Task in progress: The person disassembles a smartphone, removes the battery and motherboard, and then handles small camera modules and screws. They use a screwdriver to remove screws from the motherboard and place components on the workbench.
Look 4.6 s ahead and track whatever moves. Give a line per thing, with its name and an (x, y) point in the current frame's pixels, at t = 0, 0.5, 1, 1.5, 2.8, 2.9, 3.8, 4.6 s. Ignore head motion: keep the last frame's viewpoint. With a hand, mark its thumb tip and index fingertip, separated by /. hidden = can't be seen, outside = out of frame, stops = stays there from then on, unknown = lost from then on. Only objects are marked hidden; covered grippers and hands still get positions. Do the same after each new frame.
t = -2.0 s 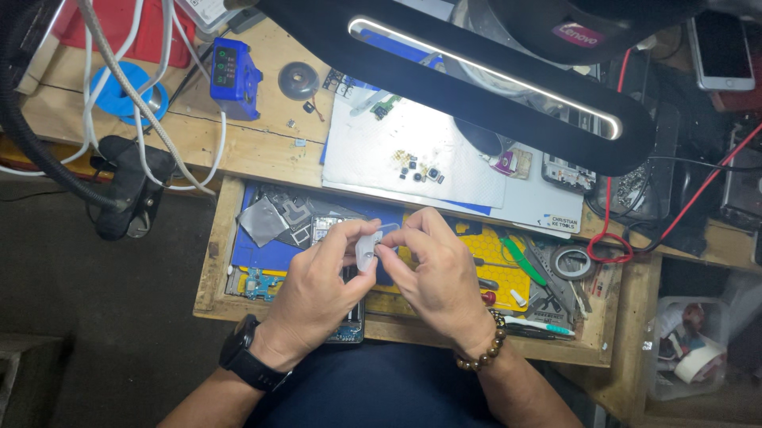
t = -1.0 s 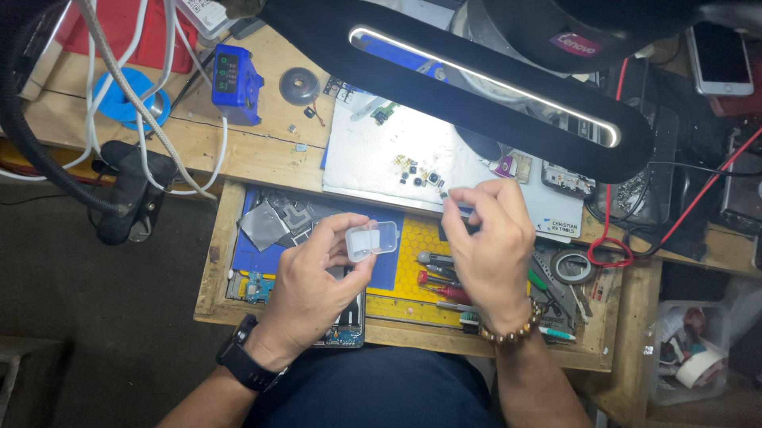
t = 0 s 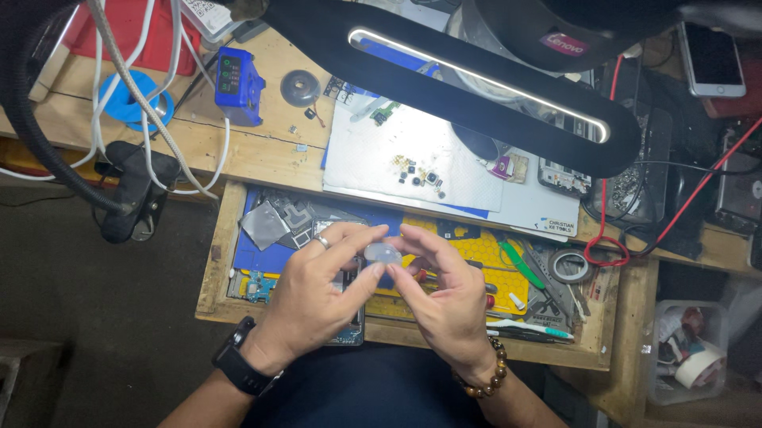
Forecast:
opened smartphone body: (349, 323) (349, 323) (349, 323) (349, 323) (342, 288) (347, 286) (370, 275) (370, 276)
blue phone motherboard: hidden hidden hidden hidden (347, 249) (352, 248) (377, 237) (378, 238)
left hand: (378, 272)/(384, 229) (375, 260)/(380, 239) (379, 57)/(368, 55) (380, 36)/(372, 48) (342, 293)/(329, 256) (346, 291)/(334, 254) (370, 278)/(360, 234) (369, 278)/(360, 234)
right hand: (391, 269)/(404, 225) (387, 269)/(403, 226) (396, 289)/(409, 251) (406, 277)/(413, 253) (367, 308)/(376, 294) (368, 308)/(380, 293) (429, 183)/(435, 165) (432, 193)/(437, 177)

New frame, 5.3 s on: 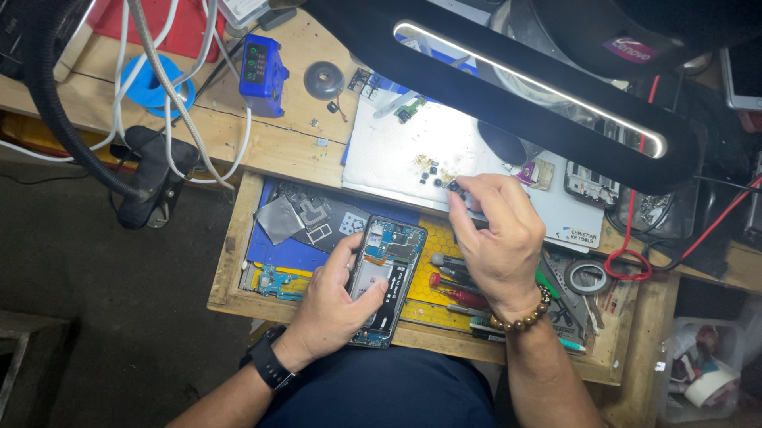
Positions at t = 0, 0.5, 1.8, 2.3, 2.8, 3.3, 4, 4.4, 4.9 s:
large square camera module: (455, 187) (427, 215) (462, 187) (463, 172) stops
right hand: (451, 196)/(459, 179) (428, 226)/(434, 210) (461, 198)/(470, 182) (465, 184)/(472, 166) (424, 262)/(421, 244) (417, 268)/(419, 256) (406, 269)/(412, 258) (406, 262)/(412, 262) (407, 263)/(414, 259)

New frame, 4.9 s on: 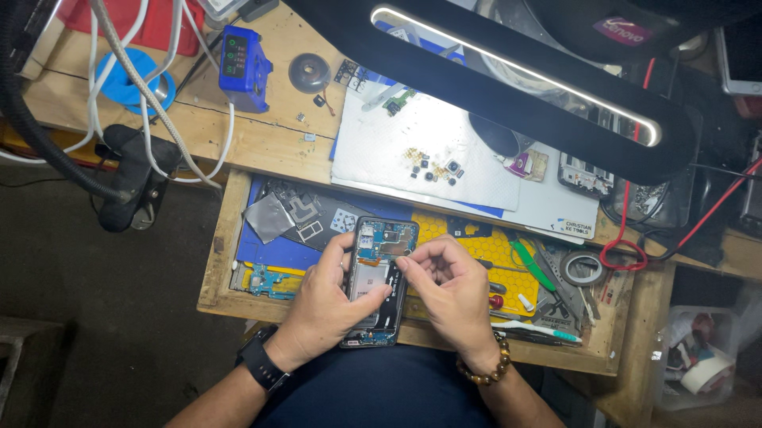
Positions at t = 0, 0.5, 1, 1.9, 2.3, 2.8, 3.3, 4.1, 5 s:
opened smartphone body: (379, 282) (377, 286) (378, 289) (374, 296) (373, 296) (378, 294) stops
blue phone motherboard: (386, 240) (378, 245) (379, 248) (383, 256) (381, 255) (388, 254) stops
metal tweezers: hidden hidden hidden hidden hidden hidden (516, 284) (441, 271) (433, 270)
left hand: (386, 288)/(370, 238) (389, 293)/(374, 241) (389, 297)/(375, 244) (383, 305)/(372, 254) (380, 307)/(370, 254) (387, 303)/(376, 251) (388, 300)/(376, 248) (387, 296)/(376, 248) (383, 285)/(369, 216)
right hand: (399, 260)/(406, 255) (393, 250)/(396, 232) (395, 247)/(399, 238) (568, 274)/(570, 263) (584, 284)/(586, 274) (552, 277)/(564, 273) (513, 294)/(519, 280) (449, 284)/(452, 271) (442, 280)/(438, 268)

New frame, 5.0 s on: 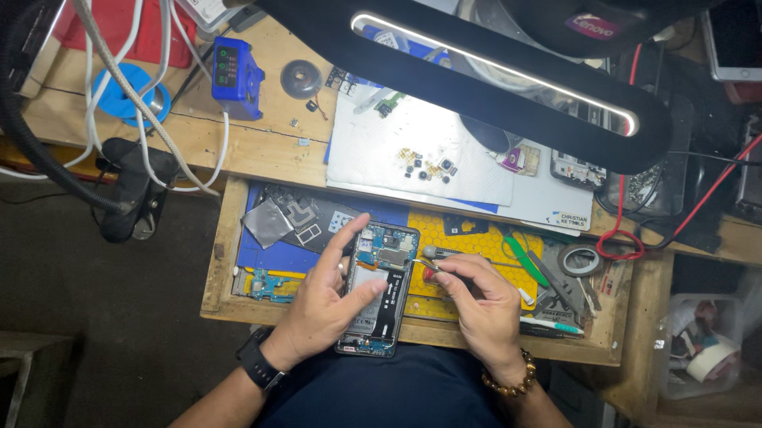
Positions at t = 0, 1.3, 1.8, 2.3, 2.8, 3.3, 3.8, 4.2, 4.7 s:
opened smartphone body: (377, 289) (374, 293) (375, 297) (371, 298) (368, 299) (367, 299) (307, 274) (325, 289) (339, 283)
blue phone motherboard: (386, 247) (384, 253) (387, 255) (387, 256) (388, 257) (390, 255) (430, 246) (416, 245) (406, 249)
metal tweezers: (431, 266) (484, 253) (499, 272) stops
left hand: (381, 283)/(365, 216) (382, 280)/(365, 256) (388, 288)/(368, 257) (392, 289)/(355, 217) (392, 288)/(360, 219) (392, 288)/(360, 220) (315, 252)/(278, 199) (357, 277)/(310, 214) (360, 270)/(312, 221)
right hand: (441, 277)/(437, 265) (491, 262)/(493, 249) (414, 262)/(419, 239) (417, 251)/(418, 249) (420, 245)/(417, 250) (419, 240)/(417, 235) (463, 233)/(459, 224) (444, 235)/(445, 225) (432, 242)/(427, 230)

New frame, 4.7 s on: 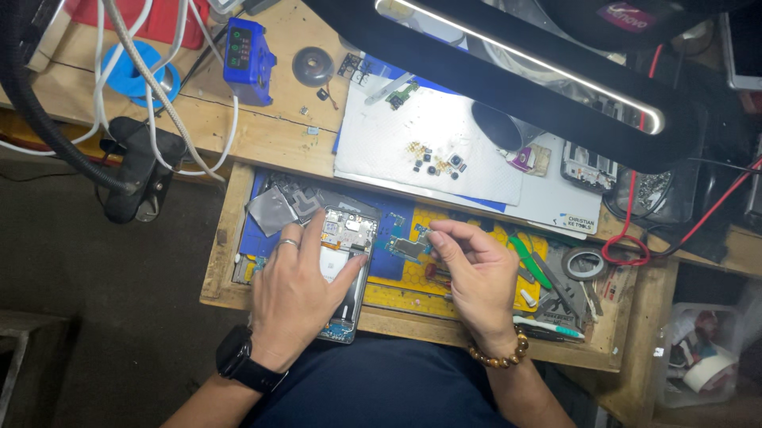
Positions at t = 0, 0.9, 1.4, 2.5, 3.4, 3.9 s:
opened smartphone body: (343, 273) (348, 310) stops
blue phone motherboard: (410, 244) (387, 246) (390, 257) (369, 226) (379, 229) (381, 234)
large square camera module: (457, 160) (457, 160) (457, 160) (459, 160) (408, 236) (401, 243)
left hand: (362, 263)/(316, 211) (349, 232)/(368, 217) (377, 259)/(388, 236) (372, 242)/(359, 207) (381, 245)/(376, 213) (383, 247)/(379, 217)
right hand: (436, 237)/(432, 226) (418, 266)/(424, 251) (418, 265)/(419, 254) (456, 165)/(458, 149) (420, 242)/(418, 227) (413, 243)/(414, 230)

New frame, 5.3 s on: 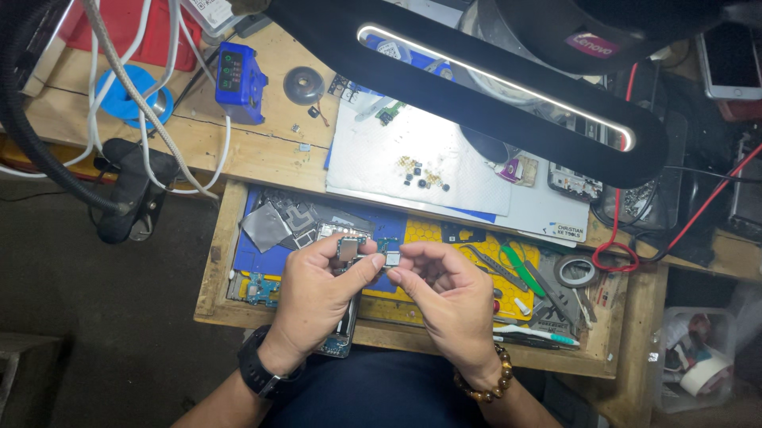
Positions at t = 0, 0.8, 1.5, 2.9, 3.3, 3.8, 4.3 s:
blue phone motherboard: (367, 251) (375, 245) (379, 244) (393, 241) (376, 248) (359, 235) (363, 226)
large square camera module: (392, 258) (400, 255) (377, 269) (415, 244) (400, 245) (382, 231) (385, 222)
tiny black camera module: (445, 187) (445, 187) (445, 187) (445, 187) (445, 187) (422, 183) (418, 185)
left hand: (378, 261)/(376, 249) (367, 257)/(356, 220) (353, 241)/(371, 219) (364, 248)/(373, 222) (374, 263)/(379, 231) (360, 245)/(362, 218) (365, 237)/(365, 210)
right hand: (398, 275)/(402, 249) (404, 272)/(415, 252) (390, 299)/(387, 277) (419, 258)/(415, 248) (408, 258)/(394, 258) (424, 196)/(432, 179) (417, 190)/(426, 181)

